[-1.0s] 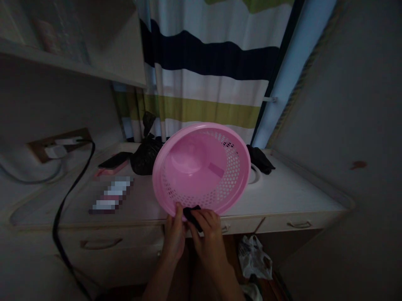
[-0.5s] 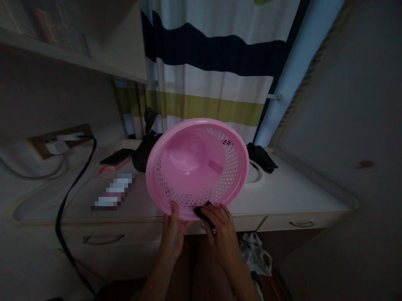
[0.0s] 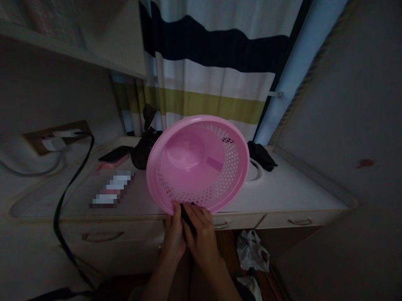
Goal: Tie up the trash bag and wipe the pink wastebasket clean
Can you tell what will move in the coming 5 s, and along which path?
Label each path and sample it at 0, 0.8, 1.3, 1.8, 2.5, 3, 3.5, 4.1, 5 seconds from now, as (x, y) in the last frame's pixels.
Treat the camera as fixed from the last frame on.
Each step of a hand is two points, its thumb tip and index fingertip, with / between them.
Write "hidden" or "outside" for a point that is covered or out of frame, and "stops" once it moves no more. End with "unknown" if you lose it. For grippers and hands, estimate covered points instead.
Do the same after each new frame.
small black wiping cloth: (187, 214) (177, 213) (185, 215) (174, 208) (170, 207) (198, 214) (190, 213) stops
left hand: (177, 200)/(185, 202) (166, 209)/(180, 206) (168, 205)/(187, 204) (166, 205)/(181, 201) unknown
right hand: (187, 222)/(183, 204) (181, 223)/(174, 206) (193, 223)/(183, 210) (179, 215)/(168, 208) (174, 217)/(165, 211) (203, 225)/(192, 219) (195, 230)/(185, 215) (195, 230)/(188, 213) (198, 232)/(190, 214)

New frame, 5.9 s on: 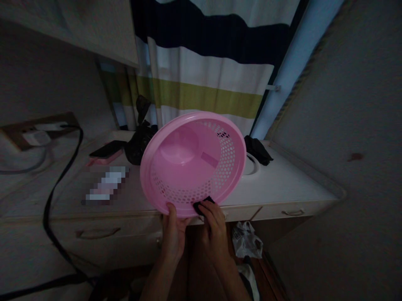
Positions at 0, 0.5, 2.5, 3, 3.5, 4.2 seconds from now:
pink plastic wastebasket: (193, 163) (200, 167) hidden (197, 160) (194, 162) (191, 164)
small black wiping cloth: (202, 205) (205, 205) (174, 209) (187, 206) (184, 208) (213, 197)
right hand: (209, 222)/(199, 206) (211, 221)/(201, 206) (177, 224)/(172, 204) (191, 227)/(182, 206) (187, 228)/(174, 210) (217, 213)/(209, 195)

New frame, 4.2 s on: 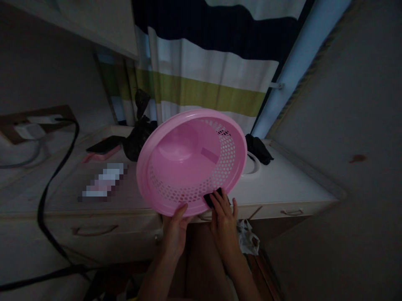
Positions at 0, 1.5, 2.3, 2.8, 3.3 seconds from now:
small black wiping cloth: (213, 196) (217, 199) (201, 203) (234, 175) (197, 205)
left hand: (188, 204)/(173, 191) (184, 199)/(174, 189) (192, 198)/(195, 194) (189, 199)/(184, 190) (187, 198)/(190, 195)
right hand: (217, 212)/(210, 194) (222, 211)/(211, 199) (208, 216)/(199, 204) (240, 189)/(227, 178) (205, 221)/(196, 204)

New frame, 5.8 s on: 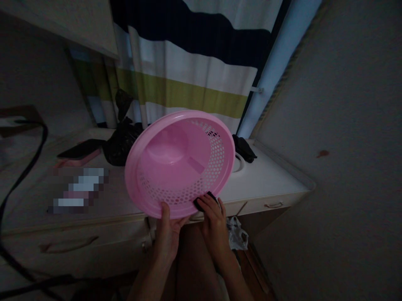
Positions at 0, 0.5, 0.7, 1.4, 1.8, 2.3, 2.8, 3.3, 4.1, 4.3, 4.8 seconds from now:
pink plastic wastebasket: (180, 163) (183, 166) (182, 165) (186, 167) (190, 168) (192, 169) (193, 169) (190, 168) (193, 170) (187, 170) (193, 170)
small black wiping cloth: (203, 200) (180, 211) (197, 206) (198, 207) (210, 198) (210, 200) (181, 215) (185, 211) (182, 213) (185, 213) (198, 207)
right hand: (209, 215)/(197, 200) (182, 232)/(174, 212) (203, 221)/(192, 204) (203, 222)/(191, 208) (215, 211)/(204, 197) (216, 215)/(203, 199) (187, 231)/(179, 215) (190, 228)/(183, 208) (185, 235)/(179, 213) (192, 235)/(181, 214) (204, 223)/(195, 204)

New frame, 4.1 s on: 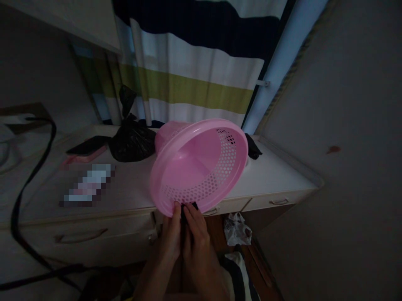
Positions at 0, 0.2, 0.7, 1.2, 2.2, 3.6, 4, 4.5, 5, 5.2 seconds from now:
pink plastic wastebasket: (198, 166) (192, 166) (198, 166) (193, 165) (194, 167) (192, 160) (197, 165) (186, 159) (190, 161) (195, 163)
small black wiping cloth: (188, 208) (190, 209) (203, 203) (211, 197) (224, 184) (164, 202) (177, 208) (160, 205) (164, 204) (159, 198)
left hand: (177, 200)/(177, 195) (172, 199)/(173, 193) (177, 197)/(178, 194) (170, 198)/(165, 190) (167, 198)/(166, 191) (157, 203)/(169, 196) (157, 200)/(174, 196) (151, 203)/(168, 198) (154, 203)/(170, 198) (154, 202)/(165, 194)
right hand: (190, 229)/(185, 208) (198, 230)/(187, 209) (210, 218)/(200, 200) (216, 212)/(205, 195) (229, 199)/(218, 182) (165, 212)/(160, 195) (180, 220)/(173, 206) (163, 215)/(156, 199) (166, 217)/(158, 199) (160, 208)/(153, 190)

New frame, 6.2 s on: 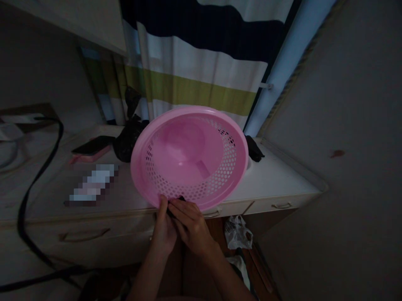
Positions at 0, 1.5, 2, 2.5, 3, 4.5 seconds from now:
pink plastic wastebasket: (190, 159) (197, 163) stops
small black wiping cloth: (175, 205) (191, 209) (227, 183) (185, 208) (218, 197) (205, 208)
left hand: (165, 197)/(175, 197) (177, 199)/(177, 199) (177, 198)/(175, 194) (179, 200)/(179, 202) (178, 199)/(177, 195) (170, 197)/(173, 195)
right hand: (176, 219)/(167, 204) (197, 220)/(189, 205) (231, 193)/(223, 179) (191, 224)/(184, 204) (222, 210)/(212, 194) (209, 219)/(199, 205)

